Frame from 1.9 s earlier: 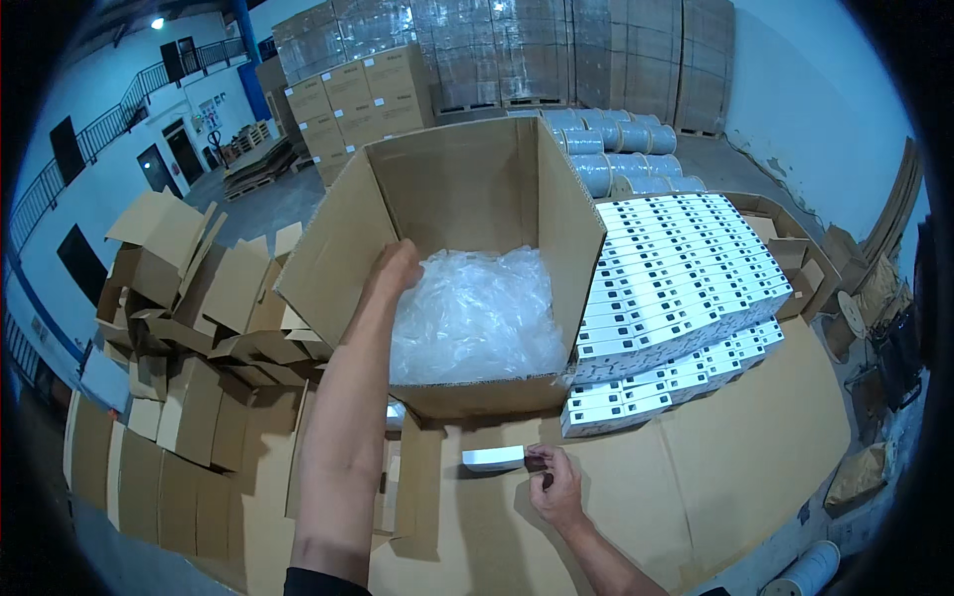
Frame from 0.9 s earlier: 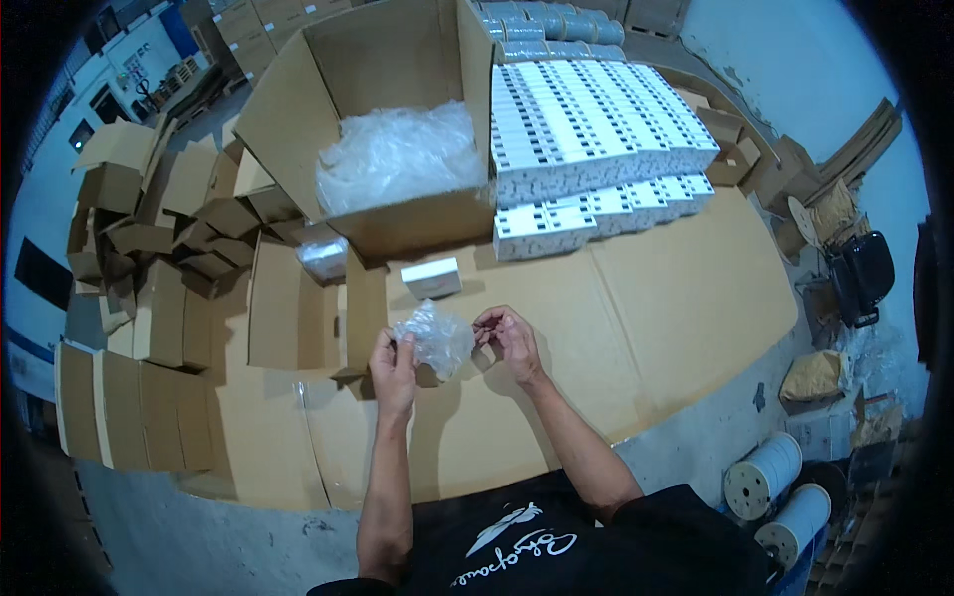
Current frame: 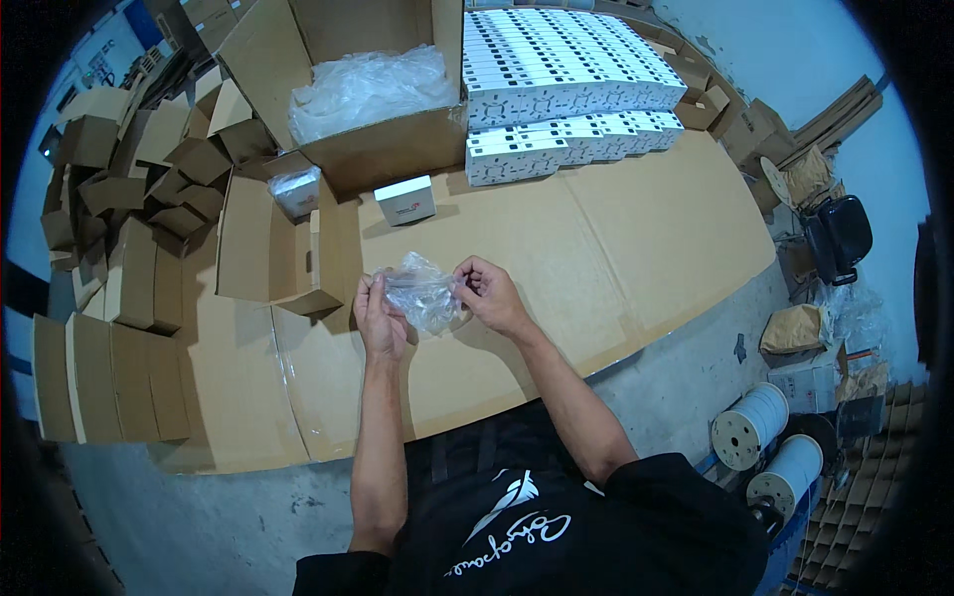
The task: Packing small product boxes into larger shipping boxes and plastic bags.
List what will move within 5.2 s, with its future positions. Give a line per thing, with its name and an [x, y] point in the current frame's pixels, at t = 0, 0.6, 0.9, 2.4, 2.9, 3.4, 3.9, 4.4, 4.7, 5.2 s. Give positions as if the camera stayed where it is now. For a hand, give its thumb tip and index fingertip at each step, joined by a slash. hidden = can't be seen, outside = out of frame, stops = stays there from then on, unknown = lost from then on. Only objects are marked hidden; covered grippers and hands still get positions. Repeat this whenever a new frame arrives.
clear plastic bag: [423, 295] [445, 301] [442, 293] [421, 288] [422, 280] [430, 297] [418, 275] stops
left hand: [377, 276]/[381, 282] [400, 278]/[392, 292] [395, 282]/[385, 287] [399, 267]/[402, 268] [395, 265]/[399, 276] [393, 265]/[401, 274] [378, 266]/[382, 269] [373, 259]/[375, 258] [389, 265]/[383, 262] [414, 276]/[390, 261]
right hand: [451, 291]/[455, 283] [452, 267]/[453, 264] [456, 262]/[465, 261] [439, 263]/[438, 228] [436, 254]/[433, 244] [443, 287]/[451, 286] [435, 240]/[439, 249] [441, 240]/[442, 250] [448, 235]/[448, 248] [443, 240]/[448, 244]

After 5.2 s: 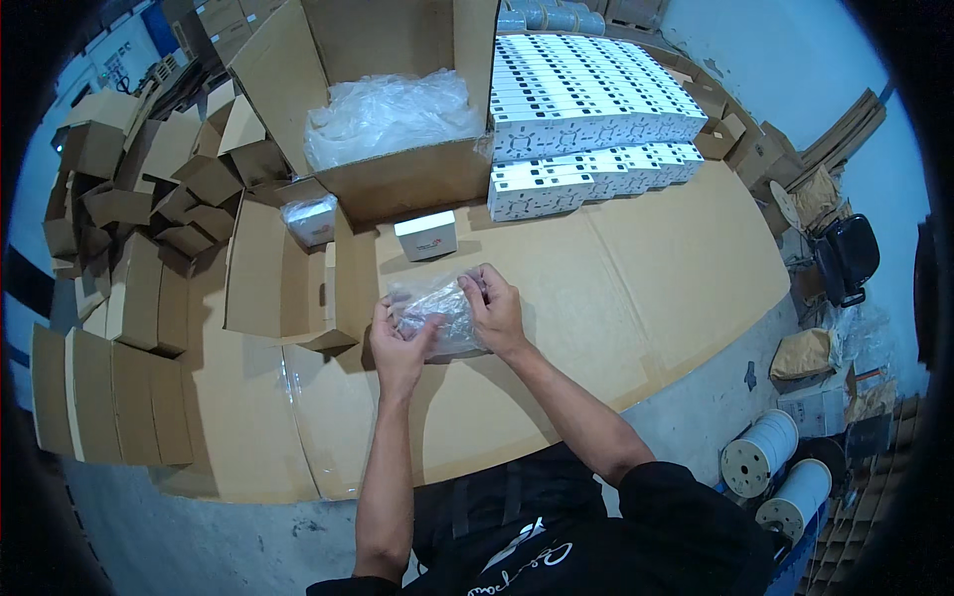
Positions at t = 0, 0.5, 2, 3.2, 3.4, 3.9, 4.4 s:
clear plastic bag: [440, 316] [441, 322] [429, 305] [436, 297] stops
small white product box: [426, 235] [426, 235] [426, 235] [433, 205] [428, 215] [436, 236] [429, 274]
right hand: [463, 277]/[467, 282] [446, 295]/[443, 275] [432, 270]/[429, 267] [469, 219]/[479, 209] [463, 227]/[472, 216] [472, 232]/[480, 224] [457, 253]/[466, 245]

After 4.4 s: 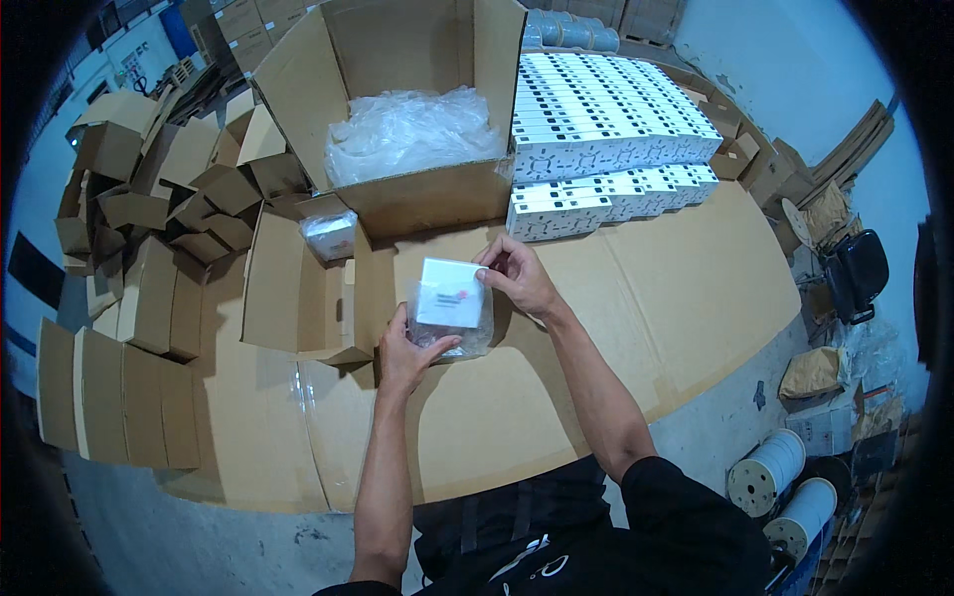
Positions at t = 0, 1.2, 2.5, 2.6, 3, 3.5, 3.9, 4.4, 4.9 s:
clear plastic bag: [450, 316] [448, 287] [459, 290] [462, 290] [448, 292] [421, 246] [334, 215] [328, 231] [332, 242]
small white product box: [450, 294] [449, 290] [464, 293] [464, 292] [448, 292] [424, 247] [337, 217] [330, 231] [335, 245]
left hand: [459, 338]/[429, 310] [407, 279]/[421, 280] [445, 300]/[443, 285] [450, 301]/[447, 284] [446, 295]/[437, 279] [445, 353]/[403, 318] [429, 453]/[418, 428] [422, 451]/[416, 433] [418, 451]/[415, 433]
right hand: [478, 274]/[487, 266] [475, 262]/[461, 260] [465, 301]/[457, 279] [465, 300]/[457, 280] [468, 293]/[460, 273] [456, 250]/[450, 232] [375, 213]/[372, 200] [360, 220]/[357, 209] [354, 239]/[353, 228]

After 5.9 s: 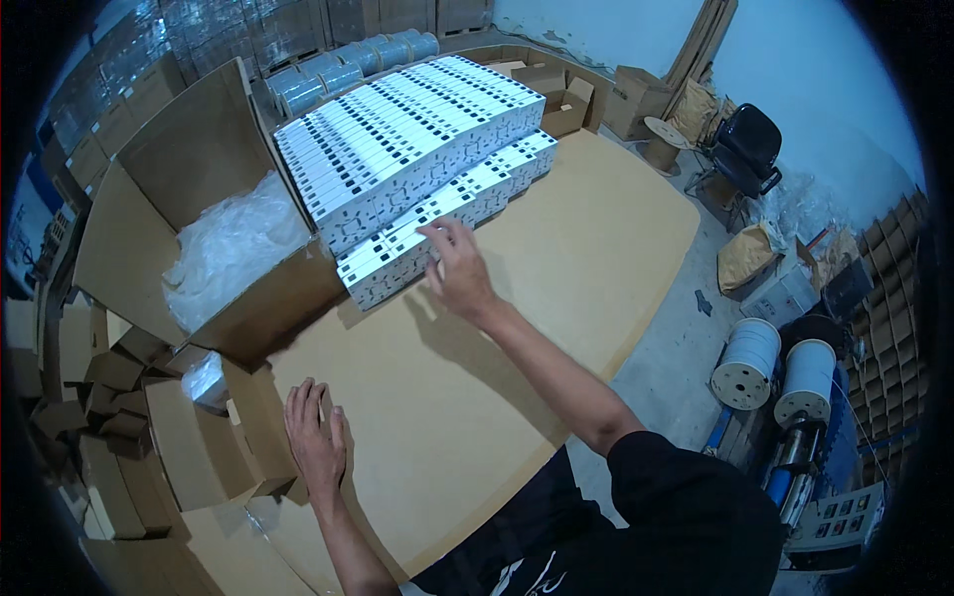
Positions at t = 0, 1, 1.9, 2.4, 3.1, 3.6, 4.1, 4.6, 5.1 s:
small white product box: [426, 249] [400, 311] [314, 356] [316, 357] [305, 365] stops
clear plastic bag: hidden hidden hidden hidden hidden hidden [225, 184] [297, 370] [378, 421]
left hand: [335, 414]/[322, 389] [328, 399]/[319, 383] [308, 384]/[290, 367] [314, 382]/[287, 365] [224, 213]/[219, 204] [296, 221]/[283, 219] [224, 179]/[213, 187] [282, 386]/[263, 377] [356, 444]/[336, 438]
right hand: [428, 264]/[419, 237] [421, 312]/[403, 294] [345, 355]/[336, 324] [359, 358]/[344, 327] [379, 365]/[365, 346] [379, 368]/[366, 350] [377, 368]/[363, 352] [381, 363]/[375, 365] [385, 399]/[386, 400]

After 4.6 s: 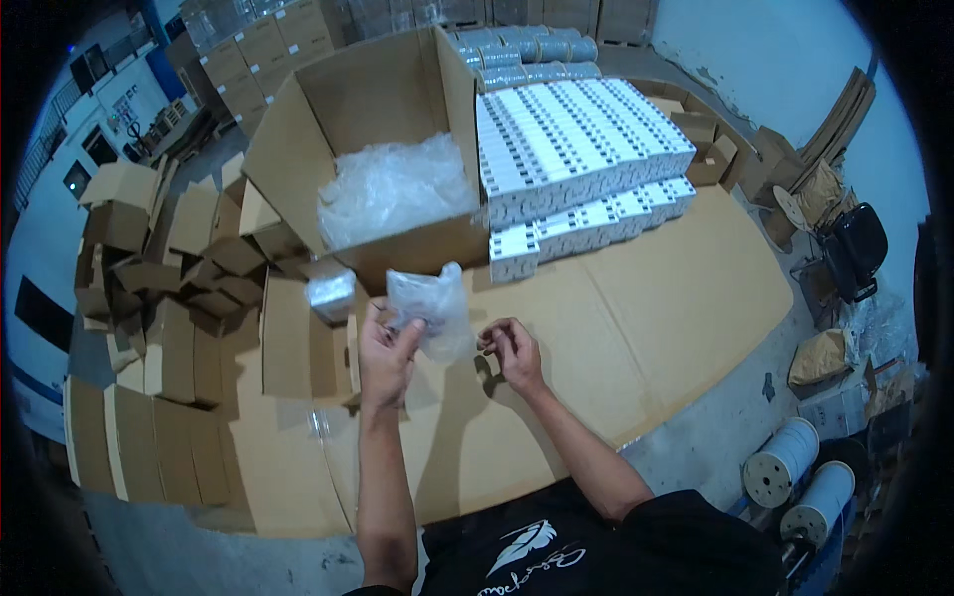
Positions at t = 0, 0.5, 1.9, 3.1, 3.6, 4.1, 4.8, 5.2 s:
clear plastic bag: [431, 310] [472, 377] [464, 375] [470, 370] [457, 365] stops
left hand: [413, 318]/[396, 305] [444, 390]/[428, 379] [426, 354]/[418, 355] [419, 357]/[421, 351] [449, 363]/[444, 360] [455, 366]/[441, 361] [473, 379]/[439, 352] [472, 383]/[445, 353]
right hand: [495, 329]/[487, 329] [487, 360]/[486, 362] [478, 342]/[478, 331] [476, 359]/[468, 350] [474, 345]/[471, 347] [458, 349]/[462, 328] [436, 351]/[442, 345] [430, 347]/[423, 343]

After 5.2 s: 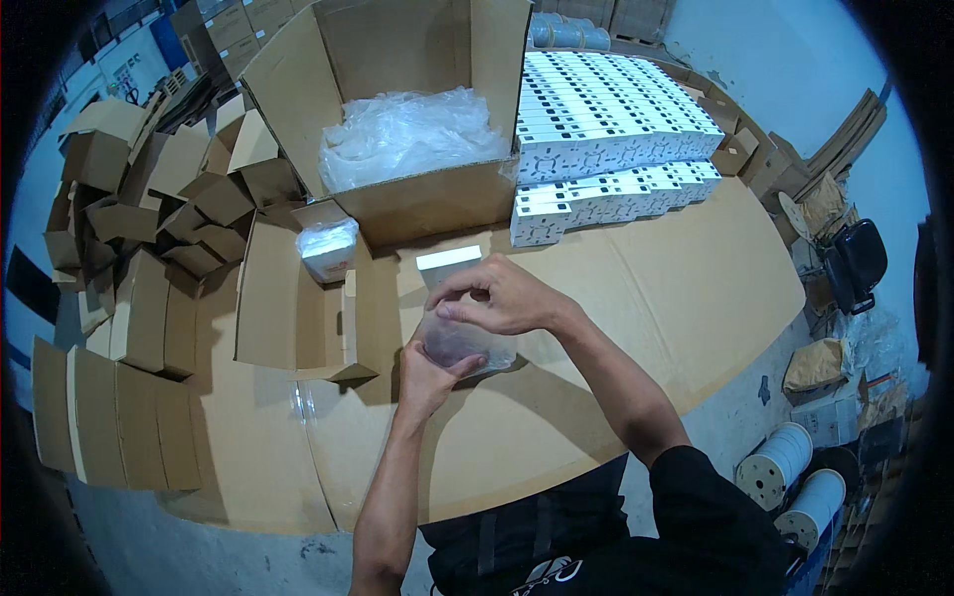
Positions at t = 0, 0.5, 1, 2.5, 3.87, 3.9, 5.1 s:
small white product box: [447, 264] [447, 264] [448, 264] [459, 292] [453, 296] stops
clear plastic bag: [467, 337] [466, 326] [458, 317] [453, 325] [449, 292] stops
left hand: [486, 360]/[455, 325] [482, 356]/[455, 321] [472, 350]/[446, 316] [464, 351]/[441, 317] [429, 284]/[440, 274] [431, 285]/[439, 275] [440, 297]/[411, 278]
right hand: [445, 312]/[437, 308] [482, 249]/[465, 249] [474, 277]/[467, 246] [486, 275]/[496, 257] [482, 266]/[467, 261] [482, 267]/[468, 258] [474, 307]/[465, 281]

